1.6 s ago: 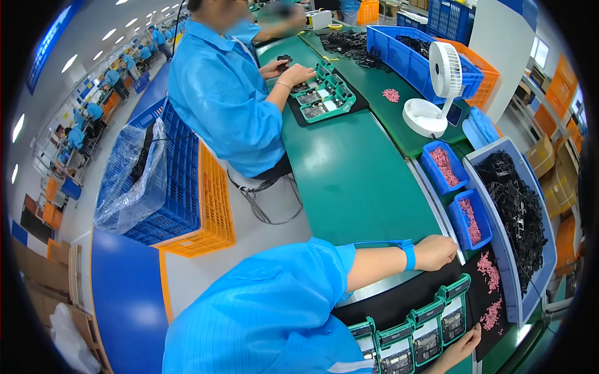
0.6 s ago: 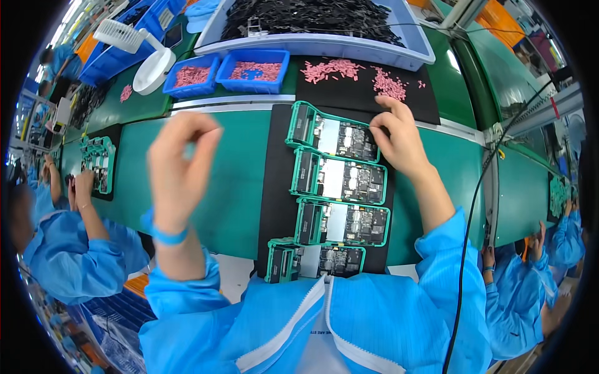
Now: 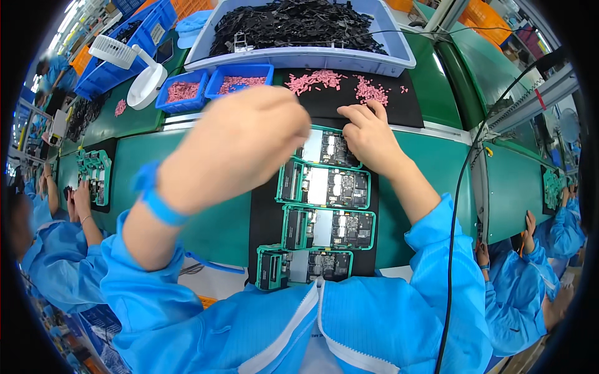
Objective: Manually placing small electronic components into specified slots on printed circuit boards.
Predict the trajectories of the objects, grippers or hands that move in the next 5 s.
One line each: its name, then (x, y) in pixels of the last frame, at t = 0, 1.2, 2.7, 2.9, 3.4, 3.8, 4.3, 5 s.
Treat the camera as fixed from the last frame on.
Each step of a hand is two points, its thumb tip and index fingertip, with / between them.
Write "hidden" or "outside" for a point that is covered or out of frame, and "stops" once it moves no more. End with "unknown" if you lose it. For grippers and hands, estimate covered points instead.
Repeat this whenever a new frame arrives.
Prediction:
left hand: (291, 140)/(291, 133) (343, 192)/(342, 187) (348, 113)/(346, 111) (350, 165)/(349, 161) (349, 208)/(347, 205) (350, 214)/(346, 211) (344, 210)/(345, 207) (264, 125)/(263, 123)
right hand: (351, 135)/(353, 135) (362, 136)/(359, 129) (370, 146)/(373, 145) (365, 146)/(367, 143) (366, 139)/(368, 139) (366, 142)/(366, 141) (368, 142)/(367, 141) (373, 153)/(375, 152)

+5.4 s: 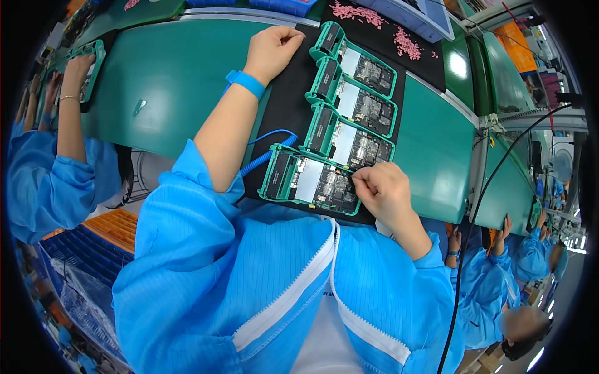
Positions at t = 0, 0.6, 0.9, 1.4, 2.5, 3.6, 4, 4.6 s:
left hand: (301, 38)/(299, 35) (303, 40)/(301, 37) (302, 45)/(300, 43) (338, 20)/(335, 17) (352, 30)/(349, 27) (356, 83)/(364, 85) (359, 84)/(355, 81) (339, 88)/(382, 58)
right hand: (358, 181)/(360, 180) (362, 193)/(356, 180) (363, 195)/(352, 180) (380, 56)/(380, 53) (398, 97)/(401, 98) (400, 101)/(402, 101) (383, 120)/(385, 119) (377, 122)/(380, 120)

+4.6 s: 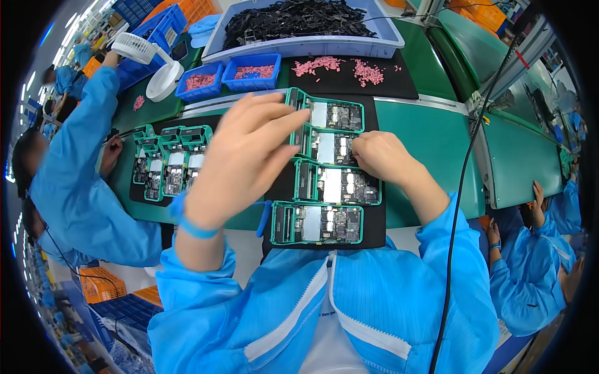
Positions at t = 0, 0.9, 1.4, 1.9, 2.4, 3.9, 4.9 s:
black tray with four green circuit board housings: (326, 170) (326, 170) (332, 166) (423, 174) (475, 164) (527, 162) (527, 162)
black tray with four green circuit board housings: (171, 161) (171, 161) (189, 163) (170, 168) (212, 172) (316, 169) (318, 168)
left hand: (287, 150)/(302, 118) (143, 155)/(139, 151) (149, 155)/(138, 156) (137, 164)/(130, 159) (163, 156)/(155, 158) (242, 270)/(255, 243) (312, 78)/(313, 75)
right hand: (360, 155)/(362, 152) (391, 113)/(390, 107) (384, 108)/(384, 104) (484, 183)/(484, 179) (514, 196)/(511, 193) (366, 99)/(364, 93) (341, 81)/(345, 82)

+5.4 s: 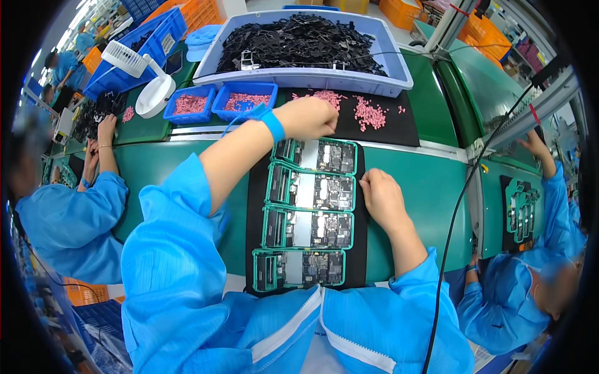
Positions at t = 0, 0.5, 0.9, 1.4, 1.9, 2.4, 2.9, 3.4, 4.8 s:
left hand: (327, 133)/(324, 130) (330, 157)/(328, 157) (327, 157)/(331, 156) (329, 165)/(332, 159) (328, 164)/(337, 161) (334, 166)/(333, 161) (355, 128)/(355, 124) (346, 128)/(344, 124) (342, 128)/(343, 124)
right hand: (363, 181)/(368, 181) (363, 179)/(366, 178) (364, 179)/(367, 179) (342, 196)/(343, 193) (339, 194)/(344, 192) (352, 203)/(336, 199) (355, 208)/(336, 203) (373, 135)/(372, 130) (361, 175)/(363, 175)

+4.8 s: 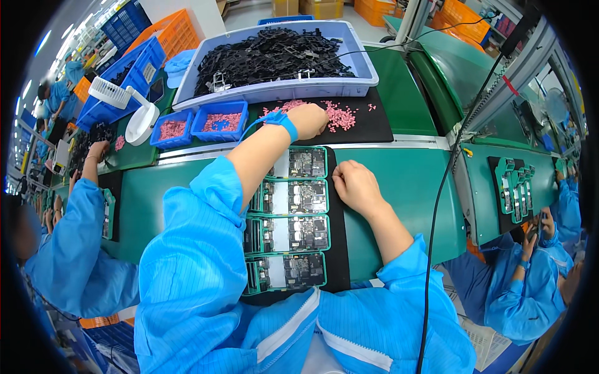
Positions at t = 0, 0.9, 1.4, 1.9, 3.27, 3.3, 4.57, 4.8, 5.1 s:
left hand: (316, 134)/(316, 130) (305, 147)/(303, 146) (301, 149)/(304, 148) (302, 154)/(309, 150) (303, 155)/(311, 152) (304, 155)/(311, 152) (332, 128)/(328, 127) (329, 129)/(328, 128) (321, 132)/(321, 130)
right hand: (337, 177)/(340, 177) (338, 175)/(339, 176) (340, 176)/(341, 176) (317, 180)/(319, 179) (319, 179)/(322, 179) (320, 179)/(323, 179) (318, 182)/(323, 181) stops

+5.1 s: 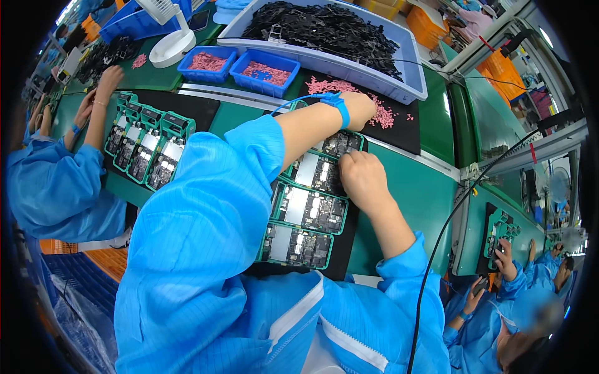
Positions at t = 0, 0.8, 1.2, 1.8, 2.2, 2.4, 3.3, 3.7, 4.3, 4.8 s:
black tray with four green circuit board housings: (309, 196) (309, 196) (309, 196) (309, 196) (309, 196) (309, 196) (309, 196) (309, 196) (309, 196) (314, 183)
black tray with four green circuit board housings: (154, 142) (154, 142) (154, 142) (154, 142) (154, 142) (154, 142) (154, 142) (154, 142) (154, 142) (173, 131)
left hand: (357, 120)/(357, 119) (354, 116)/(352, 116) (351, 120)/(351, 119) (329, 186)/(327, 183) (326, 192)/(321, 189) (324, 195)/(323, 193) (269, 212)/(278, 202) outside (138, 134)/(139, 126) (141, 102)/(131, 108)
right hand: (346, 169)/(347, 168) (385, 133)/(386, 130) (376, 125)/(377, 124) (360, 205)/(360, 203) (358, 203)/(359, 201) (357, 201)/(359, 200) (320, 234)/(323, 233) (324, 249)/(318, 238) (380, 167)/(385, 154) (389, 142)/(390, 139)

